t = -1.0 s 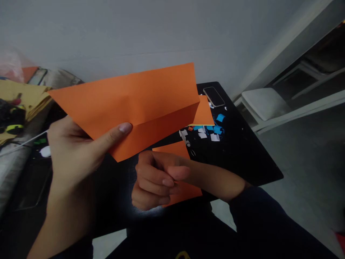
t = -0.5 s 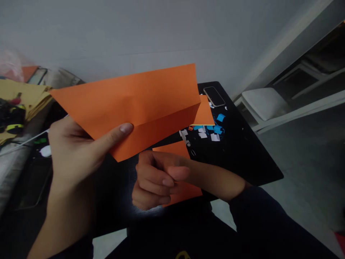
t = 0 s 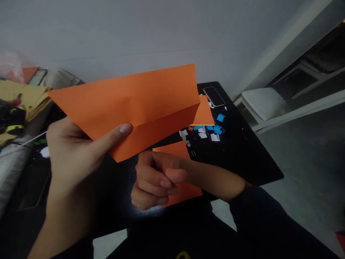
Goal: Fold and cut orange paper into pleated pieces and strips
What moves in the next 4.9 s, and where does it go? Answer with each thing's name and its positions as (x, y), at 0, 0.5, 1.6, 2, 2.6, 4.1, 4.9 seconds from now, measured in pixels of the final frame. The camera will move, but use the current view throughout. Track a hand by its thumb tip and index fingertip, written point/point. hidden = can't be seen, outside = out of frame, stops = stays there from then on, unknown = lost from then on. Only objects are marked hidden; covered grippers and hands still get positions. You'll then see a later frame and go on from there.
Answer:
creased orange paper: (137, 109) (138, 109) (138, 109) (133, 109) (138, 114) (153, 145) (131, 126)
left hand: (126, 124)/(118, 123) (127, 124)/(118, 121) (126, 124)/(118, 123) (123, 124)/(114, 115) (117, 123)/(111, 111) (139, 128)/(138, 127) (98, 108)/(97, 116)
right hand: (177, 181)/(154, 172) (194, 174)/(168, 184) (121, 193)/(130, 185) (135, 176)/(144, 166) (168, 109)/(167, 94) (142, 130)/(142, 133) (159, 115)/(160, 119)

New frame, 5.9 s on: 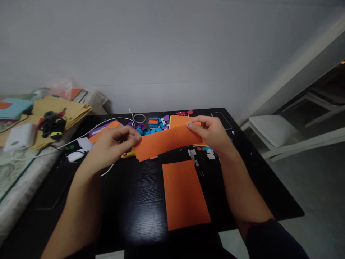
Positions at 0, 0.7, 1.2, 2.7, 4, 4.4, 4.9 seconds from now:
creased orange paper: (166, 140) (168, 152) (164, 154) (159, 162) (166, 163) (164, 174) (167, 164)
left hand: (142, 137)/(139, 143) (164, 148)/(164, 144) (162, 146)/(160, 151) (167, 147)/(166, 139) (165, 145)/(163, 149) (164, 148)/(162, 152) (165, 143)/(163, 147)
right hand: (185, 124)/(186, 128) (170, 141)/(172, 142) (175, 137)/(176, 138) (171, 136)/(175, 134) (166, 146)/(168, 144) (166, 150)/(167, 149) (165, 144)/(167, 146)

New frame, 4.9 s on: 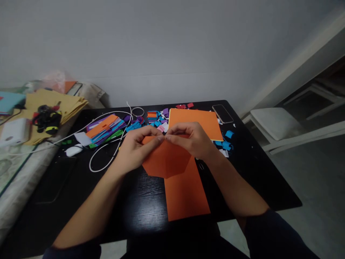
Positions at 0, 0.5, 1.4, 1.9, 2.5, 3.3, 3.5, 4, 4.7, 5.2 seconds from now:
creased orange paper: (165, 158) (166, 161) (164, 196) (162, 201) (163, 200) (159, 193) (159, 192) (153, 193) (150, 192) (144, 199)
left hand: (163, 137)/(162, 141) (162, 135)/(161, 139) (156, 177)/(160, 168) (158, 187)/(157, 168) (157, 189)/(155, 169) (158, 192)/(156, 173) (158, 195)/(155, 175) (156, 197)/(152, 175) (157, 199)/(150, 176) (150, 206)/(145, 185)
right hand: (163, 137)/(165, 140) (164, 136)/(165, 137) (167, 178)/(162, 168) (167, 179)/(160, 168) (167, 180)/(160, 168) (169, 185)/(161, 172) (169, 185)/(162, 171) (169, 185)/(163, 171) (170, 198)/(169, 180) (169, 198)/(164, 179)

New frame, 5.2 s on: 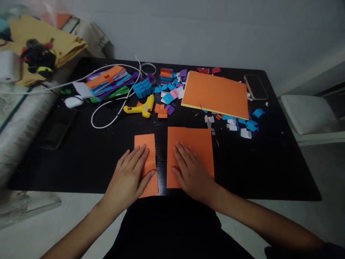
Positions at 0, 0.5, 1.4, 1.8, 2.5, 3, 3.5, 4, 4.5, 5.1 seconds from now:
creased orange paper: (148, 163) (174, 149) (174, 165) (164, 163) (159, 155) (160, 157) (159, 161) (161, 156) stops
left hand: (153, 170)/(150, 149) (170, 159)/(178, 147) (184, 135)/(186, 140) (186, 139)/(191, 138) (185, 143)/(184, 136) (186, 143)/(184, 141) (186, 150)/(185, 146) (185, 138)/(183, 143) (184, 139)/(180, 146) (184, 134)/(177, 140)
right hand: (174, 166)/(171, 147) (182, 128)/(177, 128) (186, 133)/(189, 127) (185, 133)/(187, 130) (183, 137)/(185, 130) (183, 139)/(184, 139) (181, 142)/(188, 150) (184, 135)/(185, 138) (183, 136)/(184, 132) (182, 139)/(182, 133)

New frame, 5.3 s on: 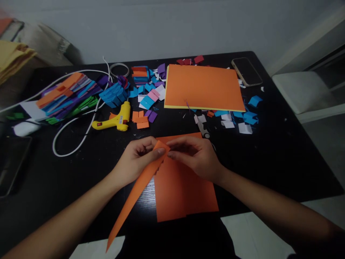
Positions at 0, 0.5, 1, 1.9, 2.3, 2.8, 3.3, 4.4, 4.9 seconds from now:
creased orange paper: (139, 187) (139, 187) (138, 186) (136, 188) (136, 188) (136, 188) (138, 189) (151, 186) (158, 124)
left hand: (168, 149)/(162, 156) (168, 151)/(164, 157) (169, 153)/(166, 157) (168, 153)/(165, 160) (168, 153)/(166, 159) (166, 151)/(165, 158) (165, 148)/(164, 156) (167, 151)/(164, 159) (134, 123)/(130, 120)
right hand: (167, 155)/(166, 147) (166, 157)/(166, 149) (166, 158)/(166, 152) (167, 158)/(167, 153) (167, 159)/(167, 155) (165, 159)/(168, 154) (168, 156)/(173, 159) (173, 143)/(176, 149) (190, 123)/(193, 130)

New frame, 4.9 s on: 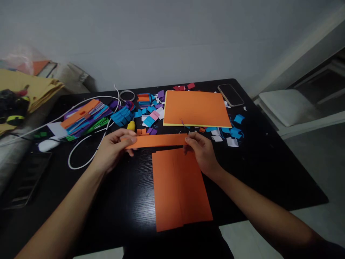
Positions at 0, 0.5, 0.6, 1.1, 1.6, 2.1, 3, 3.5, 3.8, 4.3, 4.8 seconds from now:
creased orange paper: (158, 140) (161, 167) (165, 173) (171, 195) (174, 197) (178, 197) (184, 195) (183, 195) (183, 196) (181, 194) (180, 190)
left hand: (139, 139)/(136, 137) (160, 158)/(158, 147) (160, 155)/(157, 151) (168, 166)/(158, 175) (171, 172)/(162, 181) (164, 168)/(167, 161) (166, 170)/(165, 164) (163, 163)/(163, 160) (164, 165)/(161, 170) (160, 162)/(157, 169) (157, 159)/(154, 166)
right hand: (184, 139)/(187, 145) (161, 170)/(167, 173) (162, 168)/(170, 172) (165, 163)/(167, 162) (165, 164)/(167, 162) (166, 164)/(167, 162) (165, 164)/(170, 158) (165, 164)/(170, 158) (164, 165)/(169, 159) (166, 162)/(168, 154) (164, 163)/(167, 167)

